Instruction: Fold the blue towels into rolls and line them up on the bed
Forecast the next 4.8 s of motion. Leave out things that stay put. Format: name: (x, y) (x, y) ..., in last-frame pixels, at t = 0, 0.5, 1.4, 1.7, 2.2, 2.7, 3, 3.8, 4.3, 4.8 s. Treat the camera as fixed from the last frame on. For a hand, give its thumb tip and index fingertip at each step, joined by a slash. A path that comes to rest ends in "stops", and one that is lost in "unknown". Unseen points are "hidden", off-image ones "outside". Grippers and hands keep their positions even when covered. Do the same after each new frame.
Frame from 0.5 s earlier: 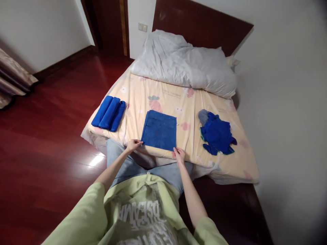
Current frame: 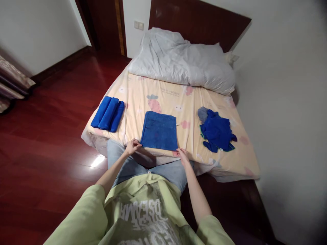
faded blue towel: (159, 131) (160, 131) (159, 132) (160, 132) (160, 131) (160, 129) (160, 129) (160, 123) (160, 120) (161, 120)
left hand: (142, 145)/(140, 146) (143, 142)/(141, 144) (146, 112)/(146, 114) (148, 114)/(147, 114) (147, 111)/(146, 112) (148, 110)/(147, 109) (148, 112)/(147, 111) (163, 114)/(163, 110) (154, 120)/(154, 115) (144, 134)/(144, 128)
right hand: (176, 148)/(176, 150) (176, 147)/(176, 150) (175, 121)/(174, 122) (174, 118)/(174, 119) (176, 115)/(175, 117) (174, 112)/(174, 115) (172, 114)/(173, 115) (162, 112)/(162, 108) (165, 122)/(166, 117) (175, 140)/(177, 135)

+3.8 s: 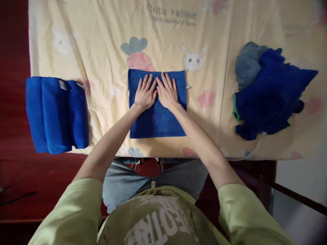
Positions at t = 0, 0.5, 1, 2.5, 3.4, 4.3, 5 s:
faded blue towel: (157, 109) (156, 105) (158, 109) (156, 126) (156, 119) (157, 111) (155, 110)
left hand: (159, 91)/(158, 80) (146, 109)/(143, 96) (134, 140)/(131, 130) (126, 154)/(128, 152) (127, 86)/(127, 85) (153, 90)/(150, 78) (137, 105)/(134, 91)
right hand: (157, 86)/(156, 76) (165, 106)/(166, 94) (186, 137)/(188, 127) (187, 144)/(189, 141) (180, 82)/(180, 84) (170, 83)/(172, 74) (176, 101)/(178, 88)

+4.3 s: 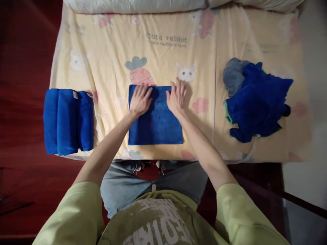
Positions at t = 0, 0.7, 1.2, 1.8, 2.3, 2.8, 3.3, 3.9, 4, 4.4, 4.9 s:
faded blue towel: (156, 116) (154, 115) (154, 118) (155, 120) stops
left hand: (152, 97)/(150, 87) (138, 110)/(136, 98) (130, 145)/(136, 139) (128, 146)/(135, 140) (128, 145)/(130, 144) (129, 142)/(129, 141) (129, 140)/(129, 139) (127, 140)/(128, 140) (127, 141)/(127, 141) (128, 143)/(127, 143) (129, 140)/(128, 138)
right hand: (167, 91)/(169, 84) (173, 106)/(175, 95) (177, 142)/(169, 135) (181, 145)/(174, 141) (181, 145)/(179, 143) unknown

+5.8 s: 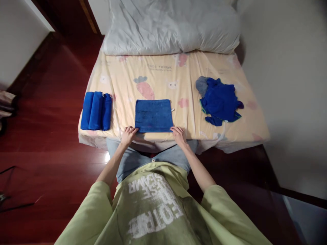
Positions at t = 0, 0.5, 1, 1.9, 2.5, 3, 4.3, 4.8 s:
left hand: (135, 133)/(139, 130) (136, 133)/(137, 133) (136, 128)/(136, 129) (138, 131)/(141, 132) (136, 131)/(140, 127) (136, 123)/(136, 123) (139, 127)/(142, 123) (137, 119)/(138, 117)
right hand: (173, 132)/(168, 129) (174, 134)/(171, 132) (172, 128)/(172, 129) (172, 129)/(167, 130) (173, 131)/(168, 128) (172, 122)/(171, 121) (172, 126)/(167, 123) (172, 118)/(170, 116)

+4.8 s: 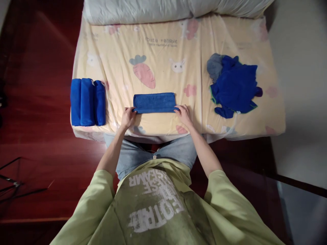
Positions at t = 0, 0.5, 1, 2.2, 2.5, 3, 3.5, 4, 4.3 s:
faded blue towel: (154, 103) (155, 102) (155, 102) (154, 96) (155, 95) (150, 137) (112, 106) (107, 107) (108, 107)
left hand: (135, 112)/(136, 109) (135, 107)/(135, 105) (136, 107)/(138, 106) (140, 100)/(140, 97) (138, 98)/(139, 97) (146, 158)/(150, 156) (120, 132)/(125, 127) (117, 128)/(122, 125) (117, 129)/(119, 123)
right hand: (175, 110)/(173, 108) (174, 106)/(174, 105) (174, 107)/(172, 105) (169, 100)/(168, 94) (172, 97)/(169, 95) (161, 117)/(155, 120) (120, 85)/(118, 86) (111, 88)/(111, 90) (118, 96)/(111, 90)

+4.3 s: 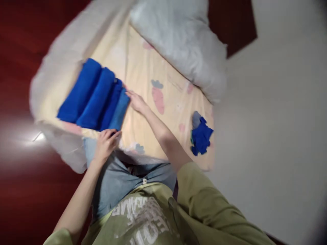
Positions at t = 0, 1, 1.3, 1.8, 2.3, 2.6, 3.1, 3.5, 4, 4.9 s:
deep royal blue towel: (203, 137) (203, 137) (203, 137) (203, 137) (205, 138) (207, 138) (171, 147) (154, 151) (153, 152) (173, 180)
left hand: (117, 139)/(122, 132) (118, 156)/(116, 154) (116, 159)/(116, 159) (115, 158)/(116, 158) (115, 158)/(115, 158) (116, 158)/(116, 158) (133, 162)/(129, 155) (152, 168)/(145, 157) (148, 174)/(143, 172) (124, 171)/(125, 173)
right hand: (131, 103)/(126, 94) (189, 158)/(188, 154) (192, 150)/(192, 145) (194, 147)/(193, 143) (203, 148)/(204, 145) (216, 148)/(217, 145) (182, 148)/(180, 146) (152, 177)/(147, 171) (151, 176)/(149, 169) (220, 191)/(217, 187)

